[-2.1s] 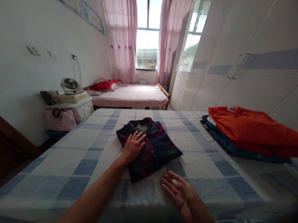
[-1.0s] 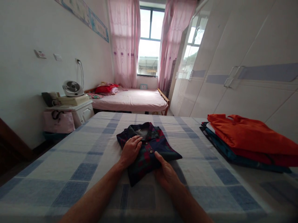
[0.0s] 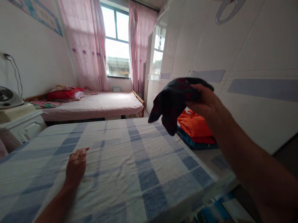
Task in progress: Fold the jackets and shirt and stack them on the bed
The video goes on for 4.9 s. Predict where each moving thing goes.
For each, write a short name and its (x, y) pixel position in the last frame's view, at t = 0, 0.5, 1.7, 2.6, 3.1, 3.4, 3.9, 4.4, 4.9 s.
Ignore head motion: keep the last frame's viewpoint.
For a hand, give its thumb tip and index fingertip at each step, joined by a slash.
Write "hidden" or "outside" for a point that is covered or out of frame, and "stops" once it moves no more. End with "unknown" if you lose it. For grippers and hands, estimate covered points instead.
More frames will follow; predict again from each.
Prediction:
dark plaid shirt: (176, 99) hidden (191, 118) (191, 118) (191, 118) (194, 119) (190, 121) (133, 161) (136, 161)
left hand: (84, 150)/(89, 149) (90, 151)/(93, 152) (97, 156)/(99, 153) (97, 157)/(98, 152) (97, 157)/(99, 152) (98, 157)/(99, 152) (98, 157)/(100, 152) (94, 152)/(97, 148) (113, 167)/(117, 157)

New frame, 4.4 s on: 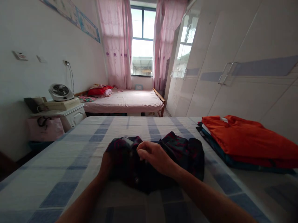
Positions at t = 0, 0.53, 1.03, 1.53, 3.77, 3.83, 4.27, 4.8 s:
dark plaid shirt: (156, 166) (158, 166) (159, 164) (158, 166) hidden (82, 140) (80, 149) (80, 149)
left hand: (118, 146)/(121, 143) (135, 166)/(139, 156) (136, 171)/(135, 176) (133, 177)/(131, 163) unknown
right hand: (143, 147)/(141, 149) (198, 143)/(195, 141) (199, 142)/(195, 141) (197, 143)/(194, 142) (193, 145)/(190, 144) (193, 144)/(189, 143) (237, 129)/(241, 127) (218, 128)/(219, 120)

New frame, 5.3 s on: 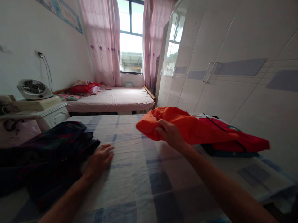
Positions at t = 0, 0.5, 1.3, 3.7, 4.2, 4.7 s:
orange jacket: (179, 126) (137, 151) (140, 152) hidden (58, 140) (58, 140)
red, white and black jacket: (233, 136) (233, 136) (233, 136) (233, 136) (247, 135) (229, 134)
right hand: (157, 128)/(157, 128) (173, 130)/(171, 126) (191, 135)/(187, 135) (182, 139)/(179, 139) (214, 126)/(215, 123) (221, 129)/(223, 132)

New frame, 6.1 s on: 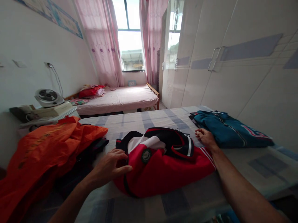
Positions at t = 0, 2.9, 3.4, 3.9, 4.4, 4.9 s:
red, white and black jacket: (163, 162) (68, 145) stops
teal varsity jacket: (228, 130) (228, 130) (233, 128) (223, 129) hidden (135, 160)
right hand: (197, 133)/(195, 132) (206, 124)/(203, 122) (221, 127)/(222, 125) (220, 125)/(224, 125) (192, 107)/(196, 110) (169, 125)/(167, 122)

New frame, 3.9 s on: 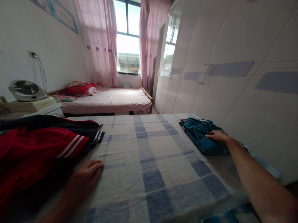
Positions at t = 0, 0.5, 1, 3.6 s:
teal varsity jacket: (207, 136) (198, 126) (144, 154) hidden
left hand: (101, 169)/(104, 166) (102, 169)/(105, 164) (94, 168)/(98, 158) unknown
right hand: (205, 133)/(209, 133) (182, 115)/(185, 117) (160, 130)/(159, 128) (186, 141)/(183, 140)

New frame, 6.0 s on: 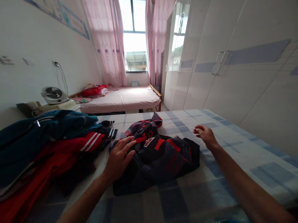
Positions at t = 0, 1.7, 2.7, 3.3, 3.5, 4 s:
black jacket with red 87: (154, 155) (95, 137) (138, 99) (158, 162) (159, 162) (154, 154)
left hand: (134, 152)/(137, 142) (93, 114)/(85, 110) (100, 37)/(101, 40) (110, 135)/(113, 134) (108, 139)/(111, 138) (121, 151)/(122, 153)
right hand: (196, 129)/(196, 128) (201, 138)/(198, 137) (201, 139)/(197, 137) (196, 134)/(193, 138) (191, 136)/(193, 132) (164, 130)/(165, 124)

